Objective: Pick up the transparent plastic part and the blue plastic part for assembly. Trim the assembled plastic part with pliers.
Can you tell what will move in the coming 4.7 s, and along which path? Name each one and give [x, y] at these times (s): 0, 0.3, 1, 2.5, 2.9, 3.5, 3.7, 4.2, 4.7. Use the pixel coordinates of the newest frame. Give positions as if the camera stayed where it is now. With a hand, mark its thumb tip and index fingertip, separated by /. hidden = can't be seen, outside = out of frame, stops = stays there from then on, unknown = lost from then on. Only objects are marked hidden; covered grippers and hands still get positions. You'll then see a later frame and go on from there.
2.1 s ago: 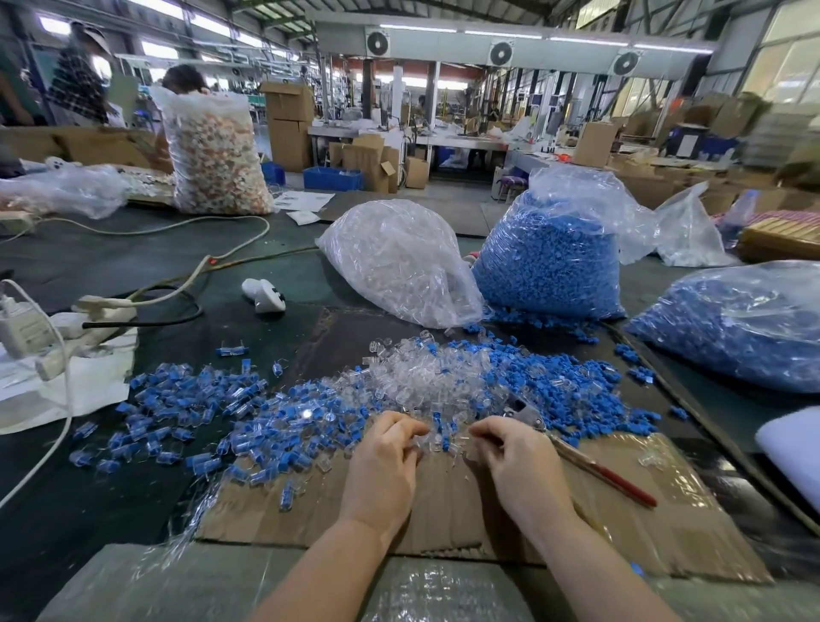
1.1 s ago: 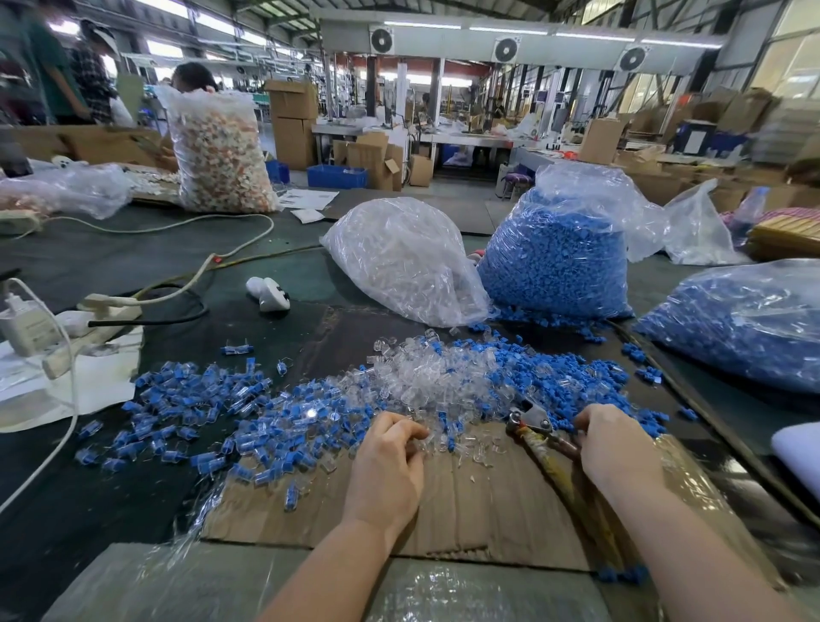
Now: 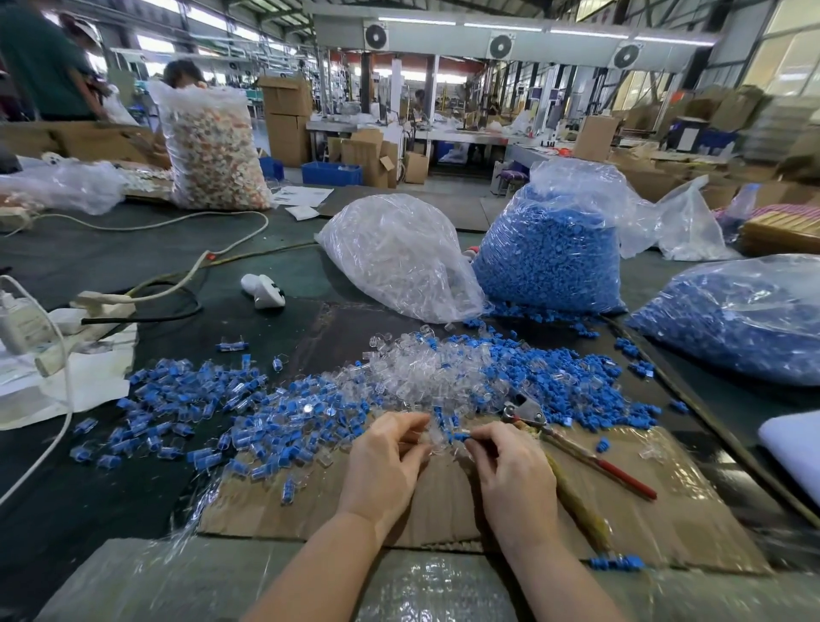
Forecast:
red and yellow handled pliers: [553, 449] [553, 449] [553, 449] [553, 449] [553, 449] [553, 449] [553, 449] [552, 450] [458, 445]
transparent plastic part: [427, 433] [425, 432] [436, 425] [442, 440] [443, 440] [442, 439] [435, 434] [432, 430] [413, 396]
blue plastic part: [459, 436] [457, 435] [452, 433] [450, 442] [450, 444] [449, 442] [443, 436] [437, 429] [418, 395]
left hand: [428, 442]/[433, 409] [426, 434]/[430, 403] [431, 421]/[443, 416] [445, 444]/[454, 436] [445, 445]/[453, 436] [442, 441]/[451, 434] [438, 440]/[444, 431] [433, 434]/[439, 425] [412, 398]/[414, 392]
right hand: [468, 444]/[466, 443] [465, 446]/[470, 452] [454, 438]/[460, 451] [452, 446]/[437, 432] [450, 445]/[438, 433] [445, 446]/[440, 440] [470, 437]/[481, 403] [537, 447]/[567, 443] [454, 432]/[462, 464]

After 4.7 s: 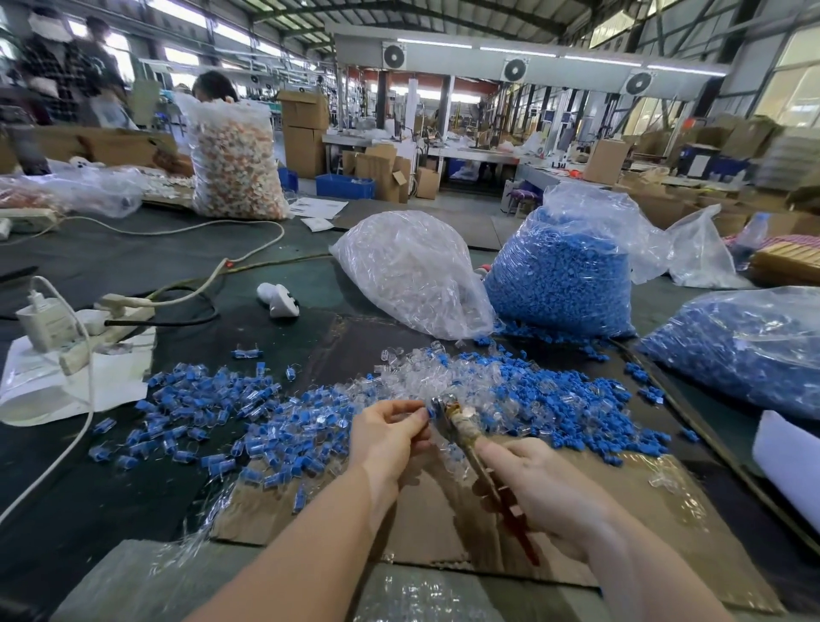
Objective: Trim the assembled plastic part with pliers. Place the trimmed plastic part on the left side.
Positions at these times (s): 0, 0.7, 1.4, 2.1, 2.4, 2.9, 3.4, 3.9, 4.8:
red and yellow handled pliers: [479, 462] [475, 453] [494, 457] [549, 470] [559, 477] stops
blue plastic part: hidden hidden hidden hidden hidden hidden [469, 450] [461, 453] [452, 462]
left hand: [424, 413]/[425, 407] [415, 405]/[416, 400] [403, 409]/[407, 401] [428, 431]/[439, 413] [443, 449]/[461, 421] [445, 454]/[452, 434] [447, 464]/[461, 444] [452, 462]/[456, 457] [439, 460]/[451, 451]
right hand: [466, 449]/[473, 481] [486, 494]/[463, 476] [487, 503]/[467, 444] [535, 462]/[552, 435] [610, 457]/[600, 428] [574, 427]/[568, 412] [481, 448]/[468, 434] [465, 459]/[467, 459] [453, 475]/[466, 484]

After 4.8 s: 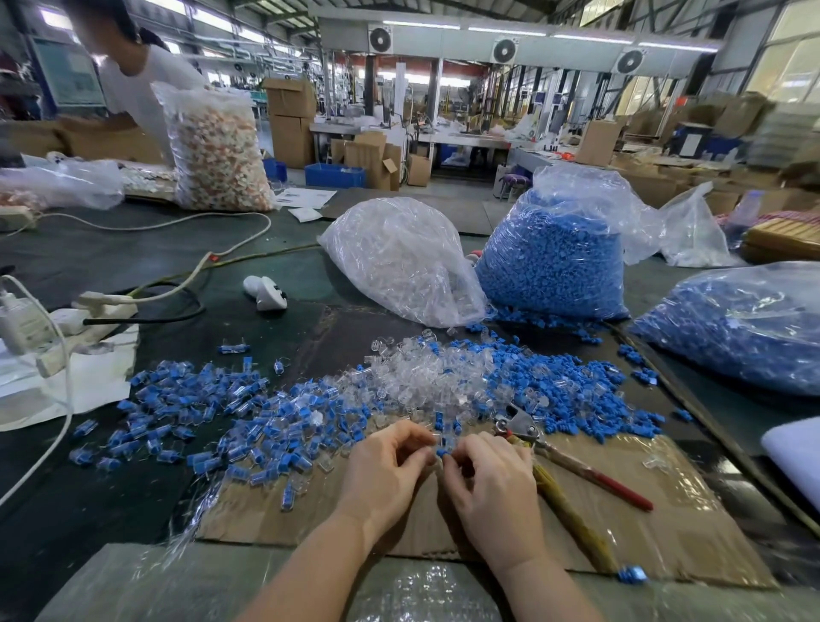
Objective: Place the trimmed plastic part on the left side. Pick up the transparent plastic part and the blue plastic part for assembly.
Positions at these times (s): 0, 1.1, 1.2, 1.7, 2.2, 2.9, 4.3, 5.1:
red and yellow handled pliers: [552, 463] [552, 463] [552, 463] [544, 457] [482, 457] [477, 457] [536, 456] [550, 461]
transparent plastic part: [434, 448] [436, 449] [437, 445] [432, 438] [424, 408] [421, 408] hidden hidden
blue plastic part: [443, 451] [442, 453] [443, 448] [438, 440] [429, 409] [427, 410] hidden hidden
left hand: [431, 450]/[443, 441] [437, 450]/[445, 441] [437, 448]/[444, 441] [429, 441]/[434, 436] [422, 411]/[422, 403] [417, 408]/[420, 404] [335, 395]/[337, 370] [449, 442]/[457, 424]
right hand: [445, 465]/[458, 473] [437, 471]/[438, 447] [449, 467]/[453, 439] [526, 458]/[554, 435] [467, 433]/[484, 473] [483, 485]/[473, 481] [512, 464]/[537, 407] [574, 423]/[564, 404]

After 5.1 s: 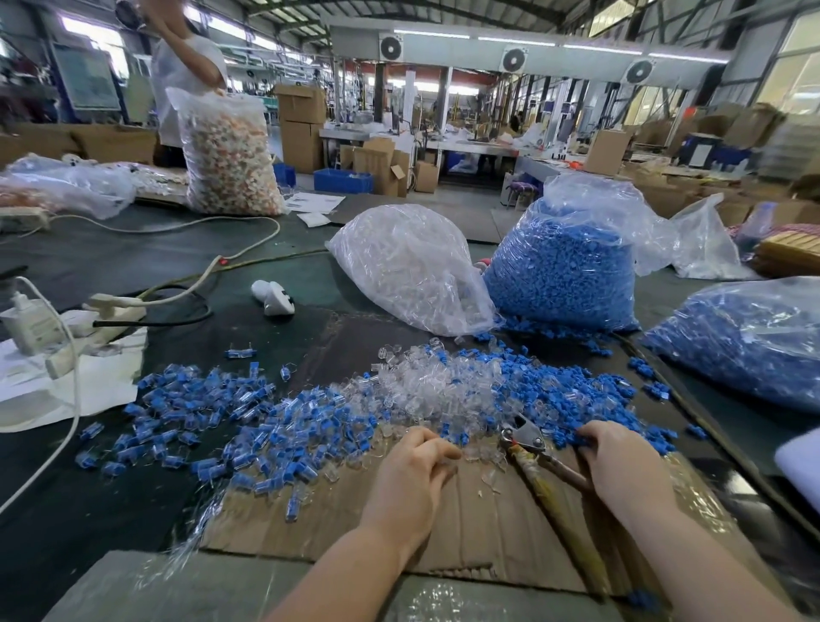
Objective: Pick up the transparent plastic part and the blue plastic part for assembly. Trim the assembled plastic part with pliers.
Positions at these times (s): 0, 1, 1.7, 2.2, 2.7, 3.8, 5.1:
red and yellow handled pliers: [551, 469] [551, 469] [551, 469] [551, 469] [551, 469] [551, 469] [500, 466]
transparent plastic part: hidden [443, 452] [447, 452] [450, 456] [452, 463] [450, 463] [433, 419]
blue plastic part: hidden hidden [471, 454] [460, 461] [458, 466] [455, 466] [438, 420]
left hand: [457, 454]/[466, 437] [446, 452]/[450, 456] [442, 451]/[455, 445] [447, 456]/[458, 450] [453, 466]/[462, 458] [451, 465]/[457, 458] [435, 422]/[434, 414]
right hand: [584, 438]/[574, 418] [481, 457]/[485, 468] [477, 467]/[474, 457] [467, 471]/[464, 463] [461, 478]/[467, 477] [448, 481]/[453, 468] [484, 462]/[490, 491]

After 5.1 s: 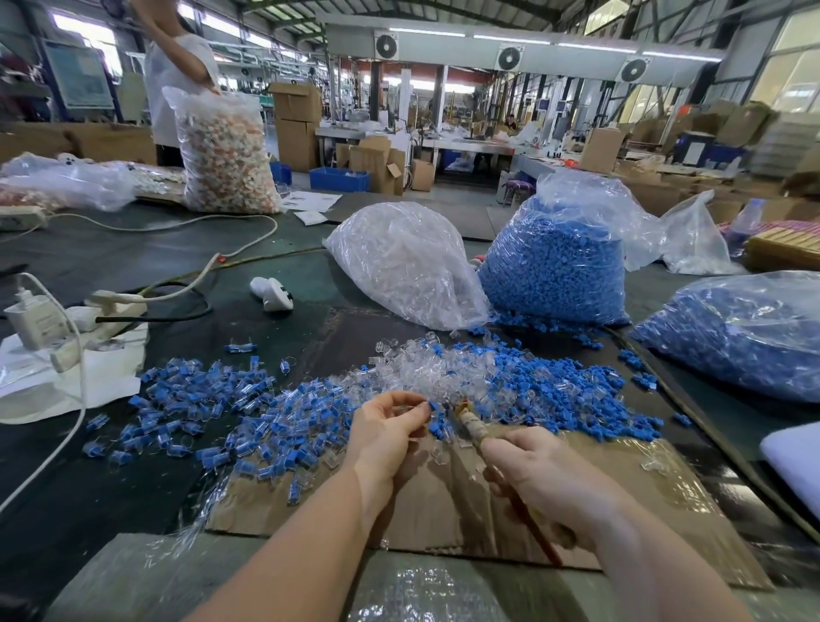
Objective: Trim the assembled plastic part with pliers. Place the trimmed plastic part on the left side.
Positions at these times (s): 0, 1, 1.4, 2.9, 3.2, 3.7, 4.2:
red and yellow handled pliers: [489, 449] [480, 457] [485, 458] [551, 456] [558, 463] stops
left hand: [428, 410]/[427, 402] [426, 409]/[427, 405] [430, 415]/[432, 408] [396, 411]/[402, 393] [418, 429]/[425, 393] [420, 442]/[431, 407] [423, 441]/[431, 415]
right hand: [474, 445]/[480, 473] [479, 496]/[471, 476] [482, 474]/[481, 474] [522, 439]/[548, 432] [578, 426]/[575, 404] [587, 427]/[576, 417] [571, 420]/[556, 404]

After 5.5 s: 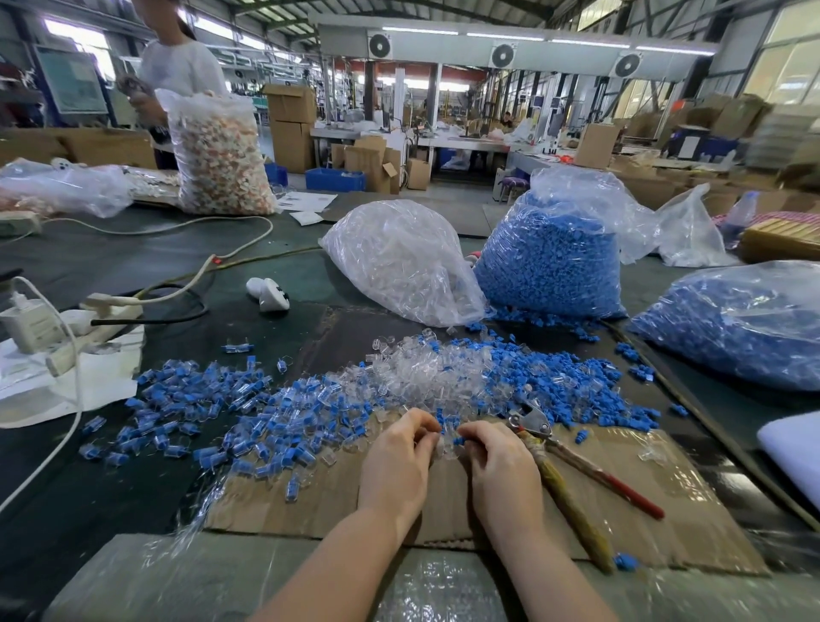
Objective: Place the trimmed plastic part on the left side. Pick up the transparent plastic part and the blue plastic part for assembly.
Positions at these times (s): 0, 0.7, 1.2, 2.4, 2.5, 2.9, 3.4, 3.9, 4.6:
red and yellow handled pliers: [553, 458] [553, 458] [553, 458] [553, 458] [553, 458] [553, 458] [548, 449] [478, 452] [470, 440]
transparent plastic part: [438, 435] [432, 440] [433, 441] [437, 448] [437, 448] [439, 447] [433, 439] [422, 406] [415, 396]
blue plastic part: [459, 441] [446, 441] [445, 442] [444, 452] [444, 452] [442, 453] [437, 442] [428, 406] [420, 395]
left hand: [435, 428]/[444, 428] [434, 443]/[436, 437] [435, 442]/[437, 438] [433, 443]/[446, 440] [435, 444]/[448, 442] [437, 447]/[445, 445] [434, 438]/[435, 435] [422, 405]/[423, 403] [414, 395]/[416, 395]
right hand: [470, 437]/[456, 427] [455, 446]/[455, 447] [451, 451]/[455, 456] [434, 461]/[436, 444] [432, 460]/[436, 446] [452, 452]/[456, 427] [540, 452]/[567, 443] [457, 435]/[468, 472] [465, 455]/[462, 460]

